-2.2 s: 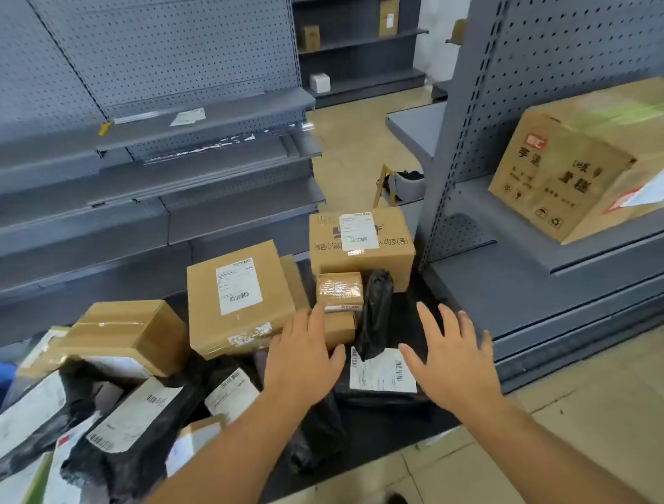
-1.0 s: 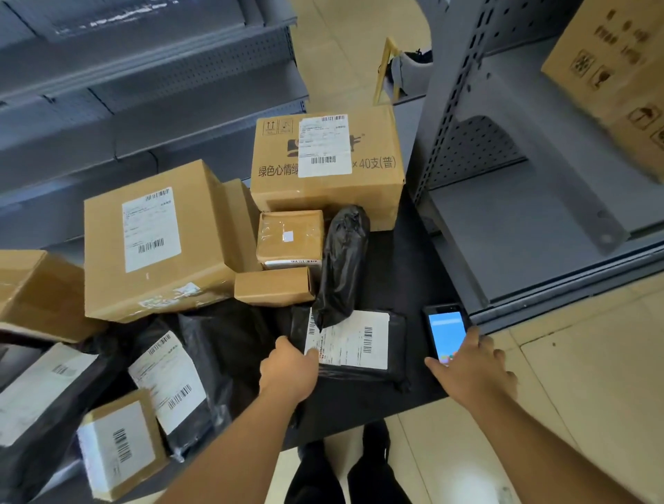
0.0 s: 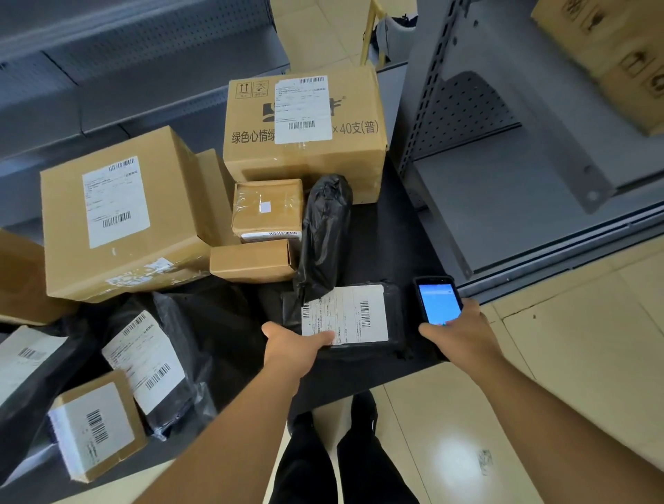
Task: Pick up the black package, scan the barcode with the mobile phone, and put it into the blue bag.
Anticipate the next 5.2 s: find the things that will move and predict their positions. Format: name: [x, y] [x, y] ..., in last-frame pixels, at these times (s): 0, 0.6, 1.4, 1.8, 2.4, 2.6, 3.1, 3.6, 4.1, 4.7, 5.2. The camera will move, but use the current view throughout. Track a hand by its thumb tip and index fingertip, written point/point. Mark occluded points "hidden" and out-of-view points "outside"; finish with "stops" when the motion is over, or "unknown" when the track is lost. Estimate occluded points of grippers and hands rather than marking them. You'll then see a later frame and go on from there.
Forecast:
black phone with blue screen: [439, 303] [434, 301] [296, 315] [215, 335] [198, 343] [201, 346] [151, 339] outside outside outside outside
flat black package with white label: [344, 318] [334, 327] [138, 337] [55, 328] [44, 336] [43, 337] [9, 390] outside outside outside outside
left hand: [330, 333]/[284, 332] [314, 340]/[293, 342] [110, 330]/[98, 315] [14, 312]/[7, 294] outside outside outside outside outside outside outside
right hand: [421, 330]/[452, 311] [421, 341]/[451, 300] [320, 385]/[313, 276] [241, 415]/[248, 301] [217, 412]/[226, 305] [225, 416]/[232, 313] [179, 406]/[185, 319] outside outside outside outside

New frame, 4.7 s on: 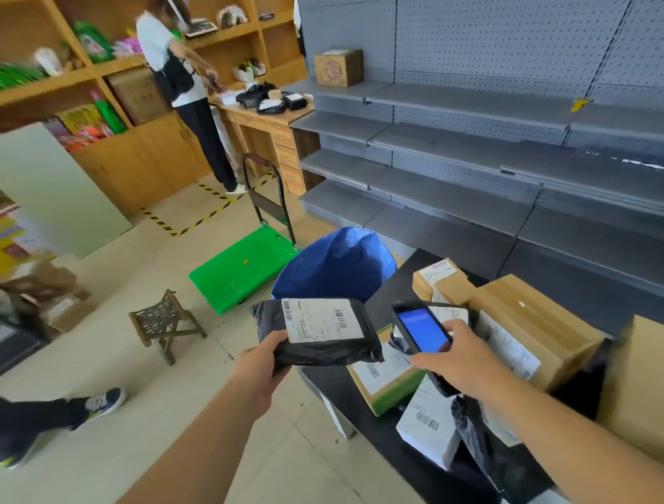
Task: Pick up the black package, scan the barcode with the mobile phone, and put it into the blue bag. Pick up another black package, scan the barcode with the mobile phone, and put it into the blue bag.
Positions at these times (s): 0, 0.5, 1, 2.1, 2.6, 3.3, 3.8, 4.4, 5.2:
black phone with blue screen: [422, 329] [403, 288] [365, 272] [369, 283] [397, 308] outside outside outside outside
flat black package with white label: [319, 328] [306, 281] [300, 273] [311, 285] hidden hidden hidden hidden hidden
left hand: [290, 336]/[287, 344] [292, 286]/[289, 295] [294, 271]/[289, 280] [316, 271]/[311, 271] [359, 280]/[362, 278] [492, 435]/[496, 425] outside outside outside
right hand: [410, 359]/[434, 333] [389, 309]/[411, 294] [349, 285]/[373, 278] [350, 296]/[377, 288] [374, 319]/[410, 314] outside outside outside outside

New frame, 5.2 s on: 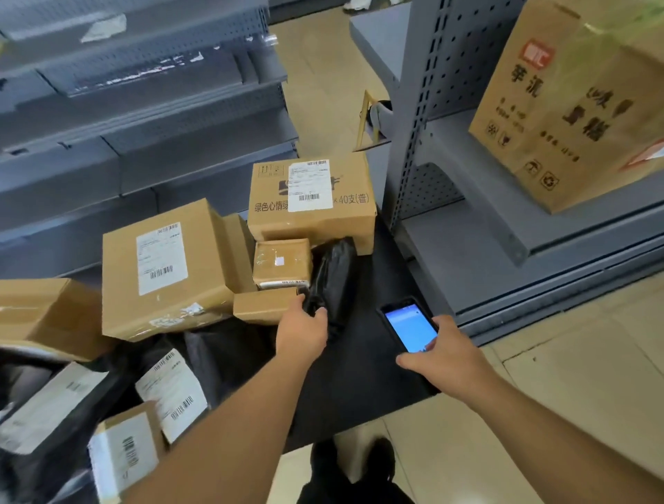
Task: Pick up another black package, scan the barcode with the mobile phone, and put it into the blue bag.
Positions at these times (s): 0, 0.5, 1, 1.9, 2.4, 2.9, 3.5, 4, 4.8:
black phone with blue screen: [410, 326] [414, 320] [411, 329] [377, 331] [350, 338] [329, 365] [293, 387] [280, 389] [185, 422]
smaller black package with white label: [333, 281] [346, 311] [349, 334] [336, 348] [297, 355] [246, 349] [205, 343] [198, 348] [134, 394]
left hand: [324, 305]/[302, 293] [328, 340]/[330, 334] [323, 358]/[310, 366] [291, 353]/[295, 355] [247, 359]/[250, 365] [175, 362]/[178, 364] [115, 365]/[120, 366] [100, 376]/[105, 376] outside
right hand: [398, 360]/[426, 330] [401, 353]/[428, 321] [398, 360]/[426, 328] [365, 368]/[393, 331] [346, 379]/[367, 325] [345, 415]/[338, 340] [314, 433]/[305, 365] [303, 435]/[295, 370] [209, 473]/[210, 408]

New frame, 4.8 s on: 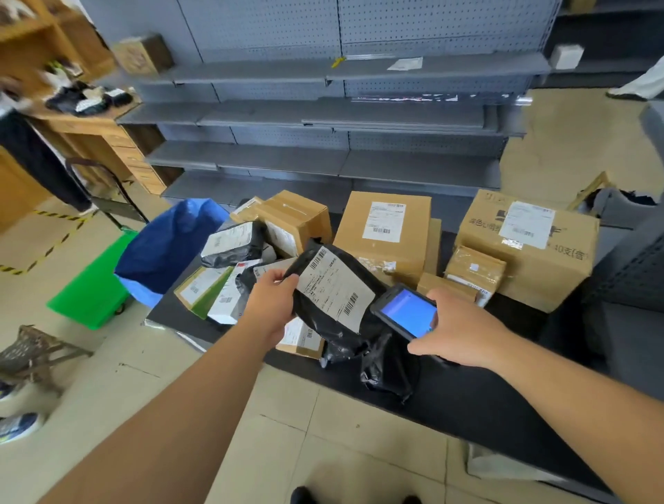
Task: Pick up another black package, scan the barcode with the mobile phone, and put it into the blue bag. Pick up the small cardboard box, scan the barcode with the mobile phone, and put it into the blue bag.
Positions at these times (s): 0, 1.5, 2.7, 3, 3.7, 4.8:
black phone with blue screen: [409, 312] [163, 228] [171, 213] [169, 207] [181, 212] [340, 320]
smaller black package with white label: [335, 293] [136, 280] [173, 269] [192, 285] [192, 285] hidden
left hand: [294, 278]/[298, 279] [62, 267]/[67, 267] [125, 242]/[126, 240] [130, 245]/[125, 240] [143, 215]/[147, 215] [301, 264]/[304, 266]
right hand: [411, 351]/[425, 315] [156, 248]/[175, 225] [156, 224]/[186, 208] [156, 221]/[178, 204] [164, 227]/[194, 209] [308, 331]/[357, 327]

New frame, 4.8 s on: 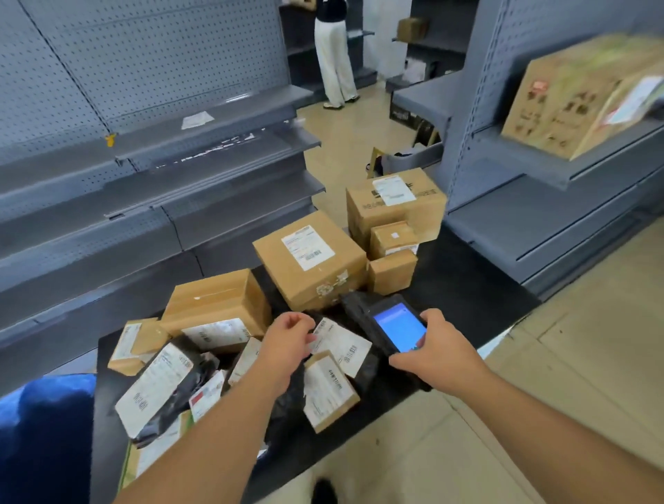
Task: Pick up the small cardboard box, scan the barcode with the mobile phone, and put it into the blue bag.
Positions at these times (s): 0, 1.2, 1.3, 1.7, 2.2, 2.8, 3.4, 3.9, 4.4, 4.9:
black phone with blue screen: [399, 326] [450, 251] [451, 248] [458, 241] [457, 236] [441, 221] [425, 218] [426, 220] [430, 222] [413, 234]
small flat cardboard box: [392, 272] [405, 244] [408, 242] [425, 245] [444, 240] [429, 220] [406, 214] [408, 215] [413, 215] [406, 227]
left hand: [309, 320]/[312, 320] [378, 252]/[373, 268] [377, 251]/[373, 268] [391, 263]/[393, 270] [412, 274]/[415, 275] [405, 274]/[388, 272] [383, 276]/[357, 266] [382, 280]/[357, 269] [383, 283]/[358, 272] [375, 300]/[353, 292]
right hand: [387, 360]/[414, 321] [447, 270]/[459, 246] [449, 268]/[459, 244] [462, 260]/[465, 236] [464, 256]/[462, 231] [451, 239]/[445, 222] [436, 233]/[434, 219] [436, 232]/[432, 221] [439, 236]/[439, 227] [424, 251]/[423, 236]

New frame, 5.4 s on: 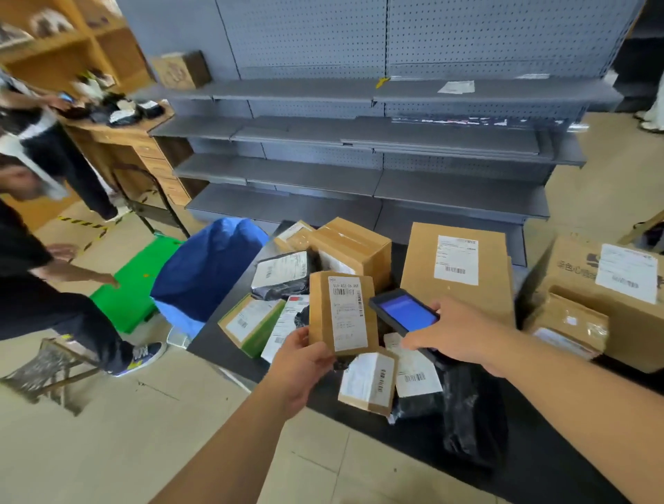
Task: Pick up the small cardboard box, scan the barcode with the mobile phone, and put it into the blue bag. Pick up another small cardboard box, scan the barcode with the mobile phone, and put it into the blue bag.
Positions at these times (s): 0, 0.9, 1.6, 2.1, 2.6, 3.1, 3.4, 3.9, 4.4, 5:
black phone with blue screen: [408, 313] [211, 297] [216, 246] [200, 244] [205, 235] [207, 231] [226, 238] [297, 275] [428, 395] [576, 432]
small flat cardboard box: [343, 313] [63, 302] [92, 220] [91, 220] [111, 210] [111, 210] hidden hidden hidden hidden
left hand: [336, 349]/[323, 330] [155, 345]/[157, 342] [152, 283]/[153, 286] [153, 275]/[152, 280] [167, 269]/[161, 269] [175, 243]/[175, 242] [195, 235]/[198, 234] [267, 256]/[270, 254] [379, 333]/[382, 320] [512, 334]/[514, 319]
right hand: [398, 346]/[418, 324] [202, 324]/[230, 293] [206, 263]/[229, 251] [186, 258]/[210, 250] [191, 248]/[215, 235] [191, 244]/[218, 234] [207, 251]/[236, 244] [272, 288]/[310, 285] [388, 401]/[441, 415] [531, 431]/[597, 454]

